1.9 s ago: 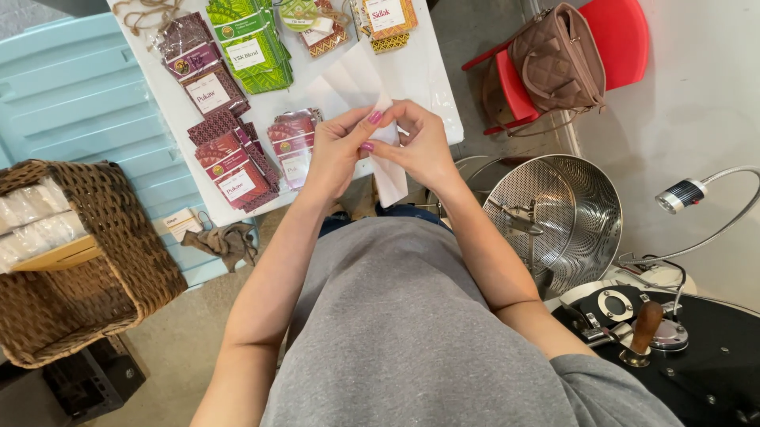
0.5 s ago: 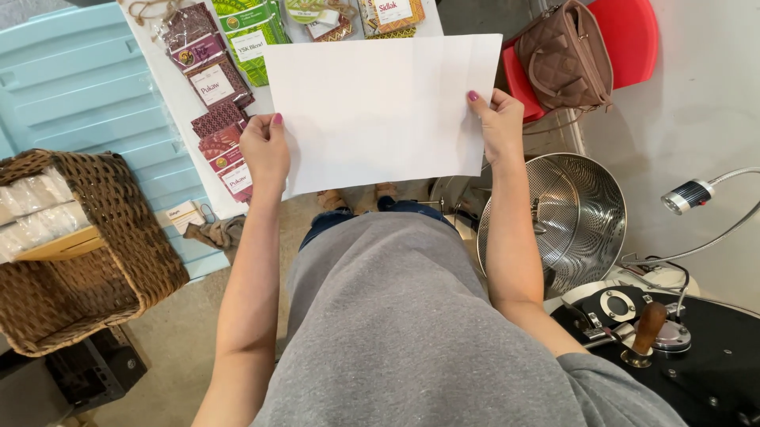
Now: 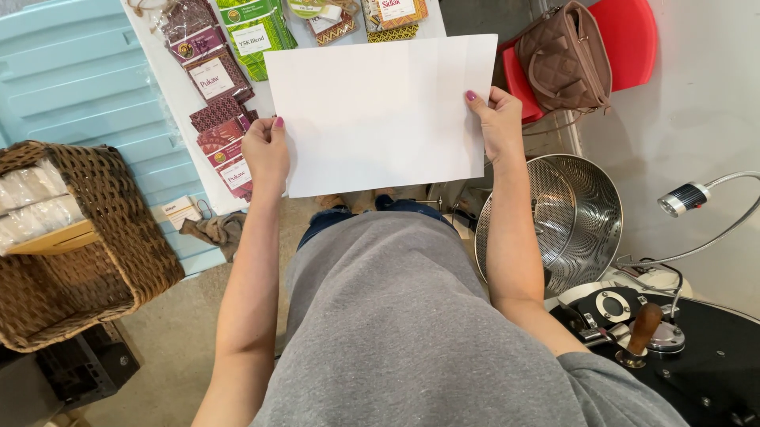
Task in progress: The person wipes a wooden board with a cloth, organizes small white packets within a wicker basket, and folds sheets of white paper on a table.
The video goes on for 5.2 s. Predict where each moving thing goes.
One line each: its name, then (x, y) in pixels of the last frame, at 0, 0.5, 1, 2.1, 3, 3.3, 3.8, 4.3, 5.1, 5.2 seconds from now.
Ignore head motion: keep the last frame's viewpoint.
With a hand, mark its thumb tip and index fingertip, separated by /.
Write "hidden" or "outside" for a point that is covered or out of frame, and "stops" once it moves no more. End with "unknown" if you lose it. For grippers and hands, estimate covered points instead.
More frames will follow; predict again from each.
creased white paper sheet: (381, 115) (378, 120) (396, 107) (374, 85) (381, 85) (387, 80) (410, 77) (406, 92) (437, 88) (439, 99)
left hand: (275, 121)/(280, 123) (273, 121)/(280, 123) (293, 150)/(298, 121) (292, 119)/(284, 134) (284, 113)/(283, 119) (288, 113)/(291, 118) (300, 115)/(307, 114) (299, 117)/(304, 130) (350, 138)/(346, 136) (355, 141)/(342, 160)
right hand: (462, 89)/(466, 91) (463, 106)/(469, 93) (493, 107)/(486, 91) (469, 88)/(473, 92) (494, 64)/(491, 85) (501, 63)/(498, 85) (528, 55)/(521, 68) (525, 57)/(518, 71) (529, 89)/(536, 71) (536, 90)/(532, 89)

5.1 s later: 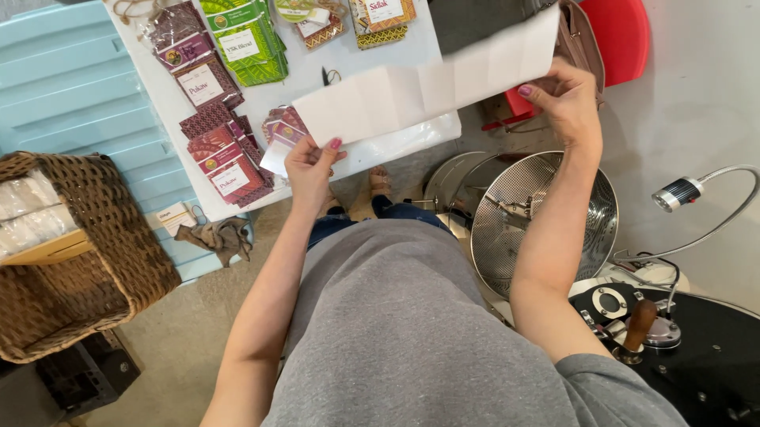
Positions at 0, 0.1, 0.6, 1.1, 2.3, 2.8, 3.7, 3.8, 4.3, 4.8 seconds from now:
creased white paper sheet: (425, 90) (427, 101) (413, 124) (408, 125) (408, 130) (405, 132) (403, 130) stops
left hand: (339, 143)/(335, 141) (345, 145)/(333, 164) (368, 175)/(360, 183) (380, 184)/(373, 198) (409, 127)/(401, 103) (399, 125)/(397, 104) (391, 123)/(388, 102) (390, 121)/(388, 101) (387, 133)/(374, 114) (371, 134)/(371, 125)
right hand: (517, 90)/(524, 72) (524, 91)/(521, 89) (475, 101)/(483, 100) (462, 85)/(469, 83) (414, 66)/(420, 64) (417, 61)/(415, 62) stops

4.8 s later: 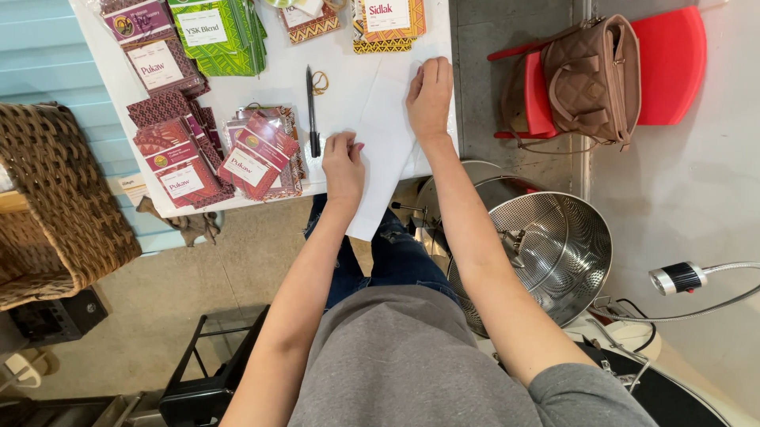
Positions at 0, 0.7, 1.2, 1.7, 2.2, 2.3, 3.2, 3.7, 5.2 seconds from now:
creased white paper sheet: (384, 147) (383, 145) (380, 143) (376, 142) (375, 133) (379, 132) (404, 121) stops
left hand: (355, 146)/(355, 136) (352, 140)/(353, 134) (352, 149)/(338, 135) (352, 148)/(338, 137) (391, 160)/(402, 137) (389, 166)/(403, 142) (411, 159)/(431, 142) (384, 195)/(392, 167) (390, 160)/(373, 116)
right hand: (425, 72)/(421, 75) (428, 74)/(422, 74) (428, 70)/(424, 73) (430, 70)/(425, 74) (425, 65)/(439, 53) (399, 103)/(426, 79) (440, 145)/(434, 123) (410, 162)/(406, 135) (425, 134)/(434, 97)

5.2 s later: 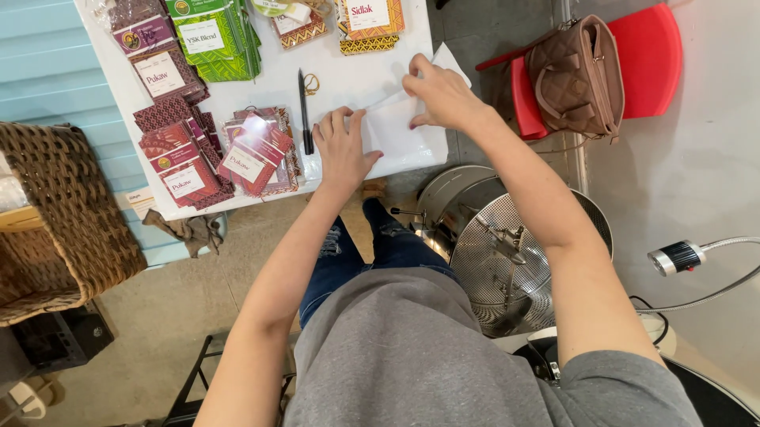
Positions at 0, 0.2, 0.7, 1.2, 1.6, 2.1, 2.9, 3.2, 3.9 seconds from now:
creased white paper sheet: (389, 121) (396, 130) (442, 169) (414, 178) (385, 66) (295, 42) (364, 148) (371, 135) (367, 123)
left hand: (379, 156)/(360, 114) (389, 130)/(351, 87) (421, 162)/(421, 138) (384, 182)/(382, 183) (198, 45)/(192, 45) outside (340, 136)/(281, 79) (375, 165)/(364, 125) (386, 160)/(378, 133)
right hand: (411, 129)/(416, 93) (413, 129)/(427, 123) (415, 149)/(437, 150) (458, 137)/(455, 163) (569, 104)/(425, 94) (331, 147)/(337, 117) (394, 143)/(419, 120) (395, 135)/(407, 96) (314, 97)/(320, 93)

